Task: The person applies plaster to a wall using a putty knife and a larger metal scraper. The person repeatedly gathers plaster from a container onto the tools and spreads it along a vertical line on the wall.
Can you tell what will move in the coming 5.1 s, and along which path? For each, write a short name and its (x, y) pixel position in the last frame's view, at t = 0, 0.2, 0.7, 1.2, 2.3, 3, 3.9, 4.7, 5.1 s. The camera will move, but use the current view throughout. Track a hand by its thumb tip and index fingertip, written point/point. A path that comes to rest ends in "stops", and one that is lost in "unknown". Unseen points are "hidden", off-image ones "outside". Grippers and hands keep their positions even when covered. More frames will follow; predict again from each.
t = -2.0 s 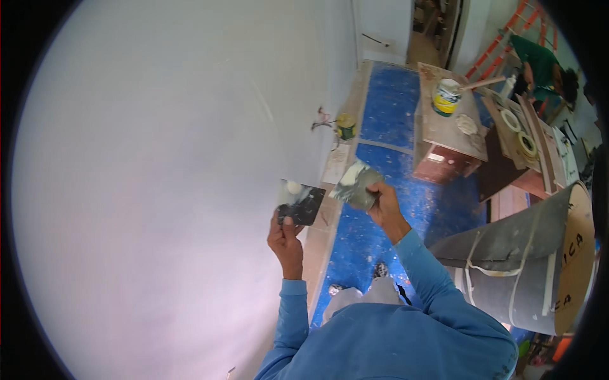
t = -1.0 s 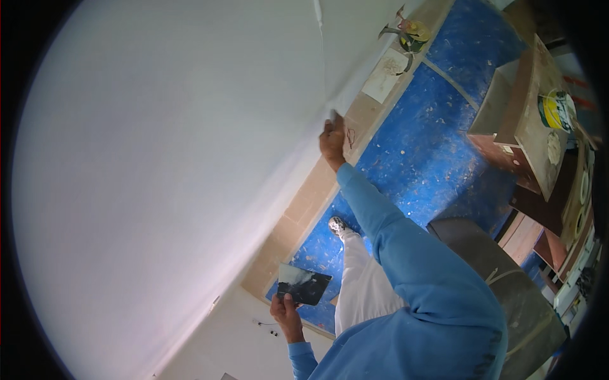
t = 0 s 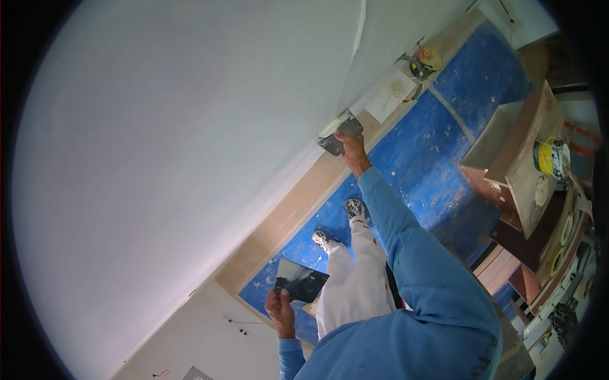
dark metal scraper blade: (301, 280) (300, 276) (295, 276) (291, 281) (290, 281) (269, 296) hidden (296, 297) (296, 295)
gray plaster-coated scraper blade: (340, 133) (346, 124) (372, 87) (431, 20) hidden (263, 358) (259, 294) (330, 157) (302, 183)
left hand: (284, 290)/(287, 289) (284, 286)/(287, 285) (278, 286)/(282, 282) (274, 290)/(278, 285) (272, 291)/(277, 285) (251, 306)/(253, 289) (240, 316)/(235, 310) (282, 305)/(284, 302) (284, 304)/(284, 301)
right hand: (336, 131)/(338, 123) (340, 124)/(343, 115) (365, 85)/(371, 72) (417, 4)/outside unknown

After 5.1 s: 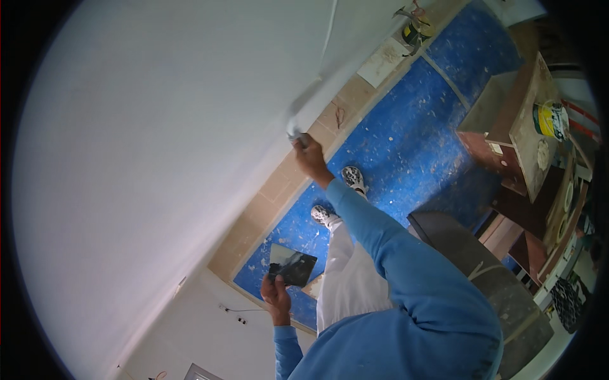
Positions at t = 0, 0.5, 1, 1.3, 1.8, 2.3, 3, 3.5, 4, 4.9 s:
dark metal scraper blade: (292, 265) (294, 267) (295, 263) (289, 265) (277, 263) (272, 261) (274, 267) (358, 231) (550, 133) (552, 119)
gray plaster-coated scraper blade: (295, 132) (324, 98) (333, 77) (339, 57) outside hidden hidden (522, 92) (583, 152) (557, 161)
left hand: (278, 277)/(279, 274) (282, 278)/(283, 276) (281, 275)/(282, 272) (276, 275)/(277, 271) (263, 274)/(265, 269) (255, 272)/(259, 268) (257, 277)/(261, 274) (319, 244)/(327, 227) (545, 128)/(545, 116) (548, 104)/(547, 106)
right hand: (297, 139)/(296, 135) (324, 91)/(326, 86) (331, 69)/(334, 64) (338, 46)/(342, 38) outside unknown

